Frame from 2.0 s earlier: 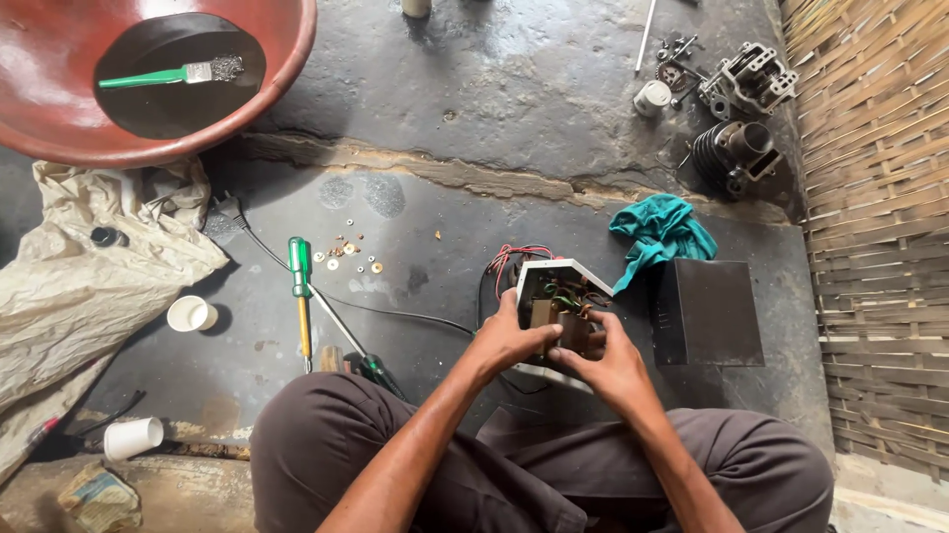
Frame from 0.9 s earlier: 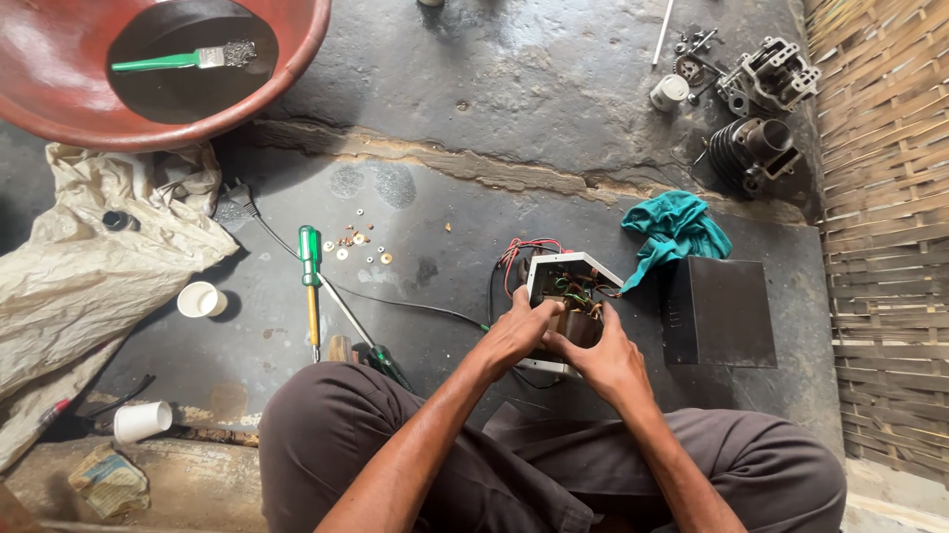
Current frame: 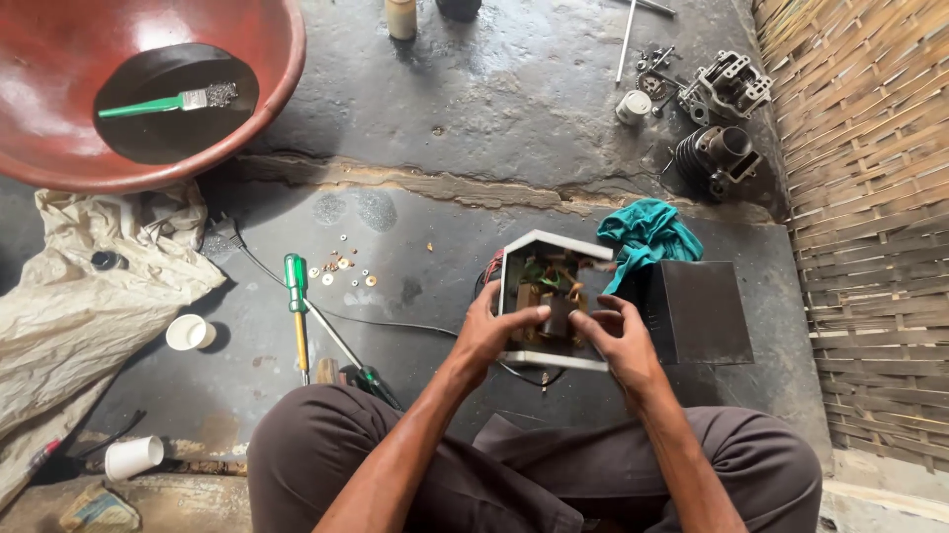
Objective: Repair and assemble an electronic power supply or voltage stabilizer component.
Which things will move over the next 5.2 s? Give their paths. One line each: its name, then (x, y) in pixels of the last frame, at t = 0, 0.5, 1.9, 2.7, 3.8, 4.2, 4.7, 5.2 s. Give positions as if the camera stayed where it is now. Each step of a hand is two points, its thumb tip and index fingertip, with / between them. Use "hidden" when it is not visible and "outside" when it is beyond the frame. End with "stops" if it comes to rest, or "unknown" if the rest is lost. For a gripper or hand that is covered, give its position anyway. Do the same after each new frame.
white stabilizer chassis with transformer: (555, 302) (570, 299) (565, 278) (583, 297) (553, 321) (554, 321) (548, 325) (546, 320)
left hand: (543, 315)/(520, 286) (545, 285)/(537, 273) (559, 331)/(534, 275) (567, 330)/(557, 281) (562, 335)/(547, 299) (563, 328)/(549, 305) (560, 326)/(541, 311) (560, 335)/(511, 301)
right hand: (578, 319)/(589, 302) (594, 312)/(577, 302) (569, 346)/(615, 289) (634, 300)/(595, 289) (617, 303)/(575, 296) (617, 298)/(570, 294) (604, 301)/(562, 298) (607, 308)/(578, 298)

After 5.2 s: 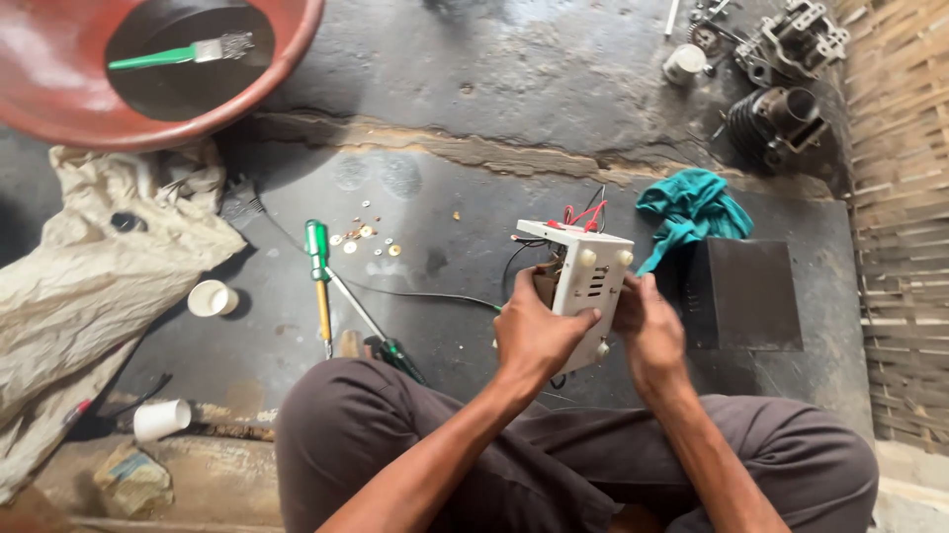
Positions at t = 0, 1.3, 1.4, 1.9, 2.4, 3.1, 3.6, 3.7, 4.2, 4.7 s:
white stabilizer chassis with transformer: (578, 293) (563, 267) (560, 268) (556, 286) (555, 284) (556, 281) (555, 281) (553, 281) (569, 258) (584, 250)
brass-colored washer: (394, 250) (387, 251) (387, 251) (551, 239) (573, 276) (561, 269) (555, 273) (553, 273) hidden hidden
left hand: (596, 311)/(541, 272) (564, 294)/(522, 277) (569, 294)/(527, 276) (574, 300)/(522, 280) (575, 294)/(524, 272) (571, 290)/(521, 271) (567, 293)/(519, 272) (571, 293)/(518, 273) (563, 292)/(516, 283) (547, 282)/(503, 269)
right hand: (646, 281)/(613, 269) (380, 254)/(395, 238) (381, 253)/(391, 243) (559, 245)/(551, 233) (584, 276)/(577, 270) (568, 271)/(566, 260) (571, 275)/(568, 253) (579, 271)/(574, 254) (417, 241)/(413, 224) (395, 231)/(398, 225)

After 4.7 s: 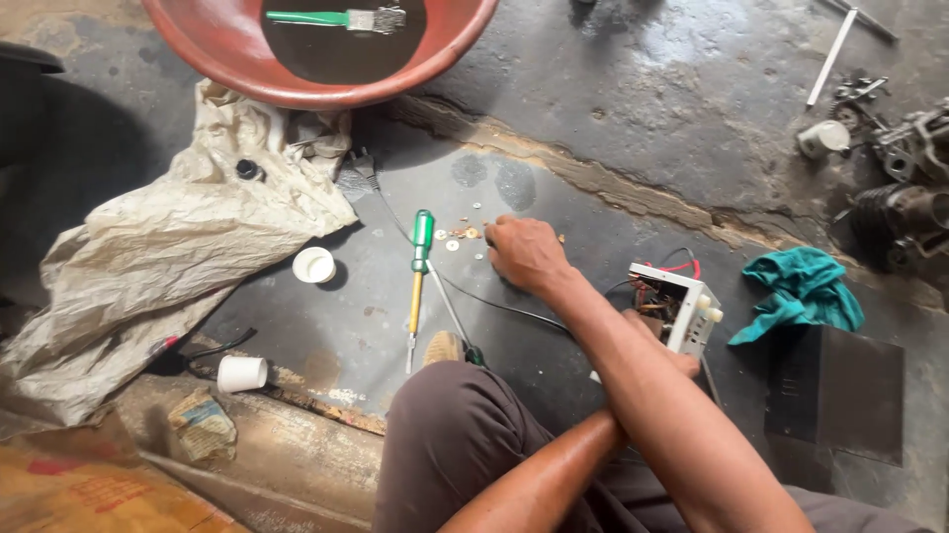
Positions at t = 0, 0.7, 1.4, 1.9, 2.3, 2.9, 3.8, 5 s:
white stabilizer chassis with transformer: (673, 314) (652, 328) (648, 327) (649, 326) (650, 328) (650, 328) (653, 329) (677, 334)
small metal nut: (489, 237) (672, 336) (672, 326) (672, 326) (671, 326) (673, 328) hidden hidden
left hand: (626, 336)/(580, 310) (669, 345)/(611, 319) (663, 354)/(609, 310) (664, 351)/(607, 309) (663, 354)/(609, 310) (664, 351)/(610, 312) (669, 349)/(611, 310) (692, 399)/(630, 323)
right hand: (492, 249)/(495, 243) (676, 343)/(681, 328) (677, 333)/(679, 319) (676, 333)/(676, 321) (674, 333)/(677, 323) (673, 333)/(677, 324) (681, 326)/(687, 327) (712, 355)/(702, 358)

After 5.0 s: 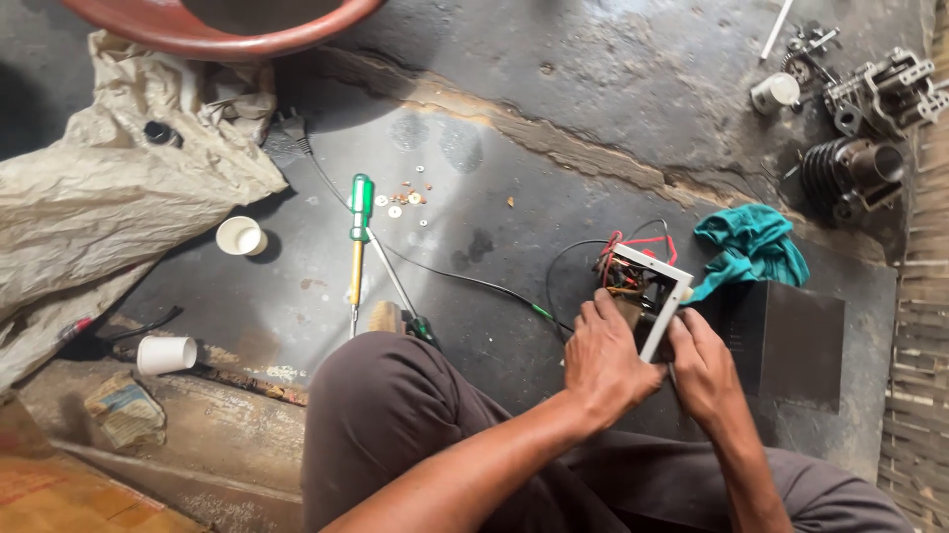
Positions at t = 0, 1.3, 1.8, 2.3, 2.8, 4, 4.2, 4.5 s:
white stabilizer chassis with transformer: (644, 301) (641, 285) (663, 299) (606, 310) (618, 301) (616, 270) (622, 272) (630, 276)
brass-colored washer: hidden hidden hidden hidden (618, 287) (588, 252) (594, 253) (601, 255)
small metal nut: hidden hidden hidden hidden (618, 287) (588, 252) (594, 253) (601, 255)
brass-colored washer: (414, 197) (414, 197) (422, 203) (520, 189) (674, 288) (648, 304) (650, 309) (656, 318)
left hand: (657, 365)/(596, 291) (644, 334)/(580, 289) (613, 311)/(552, 281) (645, 322)/(584, 291) (630, 316)/(575, 291) (608, 273)/(599, 266) (615, 275)/(607, 267) (621, 280)/(617, 274)
right hand: (678, 321)/(669, 324) (459, 249)/(463, 228) (412, 208)/(423, 196) (519, 205)/(515, 178) (705, 298)/(695, 287) (672, 307)/(665, 295) (679, 313)/(672, 298) (691, 326)/(679, 307)

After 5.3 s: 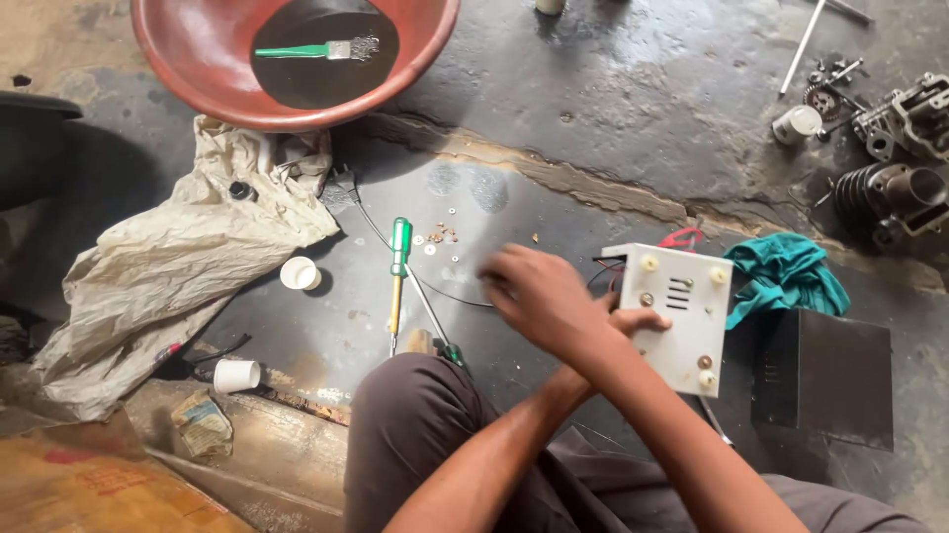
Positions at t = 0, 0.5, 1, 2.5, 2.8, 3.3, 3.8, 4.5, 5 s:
brass-colored washer: (647, 299) (657, 317) (663, 308) (654, 296) (652, 294) stops
small metal nut: (647, 299) (657, 317) (663, 308) (654, 296) (652, 294) stops
brass-colored washer: (704, 361) (702, 377) (715, 375) (727, 347) (727, 346) stops
small metal nut: hidden (456, 249) (704, 320) (720, 347) stops
left hand: (664, 327)/(659, 305) (666, 335)/(663, 319) (669, 318)/(671, 317) (672, 315)/(655, 294) (671, 314)/(655, 293) (670, 314)/(651, 291) stops
right hand: (488, 286)/(487, 277) (472, 262)/(470, 264) (704, 332)/(710, 309) (723, 353)/(725, 347) (724, 355)/(725, 345) (721, 349)/(727, 343) (720, 349)/(723, 341) (720, 348)/(722, 342) (723, 345)/(730, 334)

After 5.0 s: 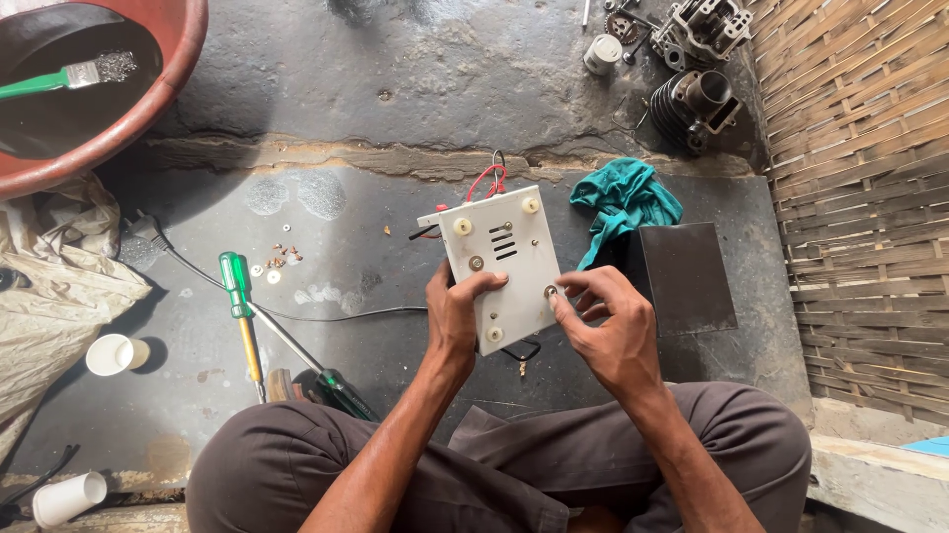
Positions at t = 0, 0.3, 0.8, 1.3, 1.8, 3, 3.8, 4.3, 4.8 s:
white stabilizer chassis with transformer: (500, 268) (498, 268) (498, 267) (497, 267) (497, 266) (499, 269) (508, 273) (517, 278) (518, 278)
brass-colored washer: (476, 264) (474, 263) (476, 262) (474, 261) (473, 260) (474, 262) (496, 268) (505, 270) (507, 273)
small metal nut: (476, 264) (474, 263) (476, 262) (474, 261) (473, 260) (474, 262) (496, 268) (505, 270) (507, 273)
left hand: (491, 277)/(485, 259) (492, 278)/(485, 258) (492, 275)/(486, 257) (490, 277)/(487, 260) (491, 275)/(487, 258) (491, 277)/(483, 258) (507, 284)/(474, 254) (517, 289)/(484, 259) (519, 291)/(484, 258)
right hand: (553, 297)/(558, 284) (553, 297)/(555, 288) (551, 295)/(557, 286) (546, 294)/(562, 295) (547, 292)/(560, 289) (547, 292)/(556, 291) (538, 303)/(553, 309) (550, 310)/(562, 301) (548, 308)/(554, 307)

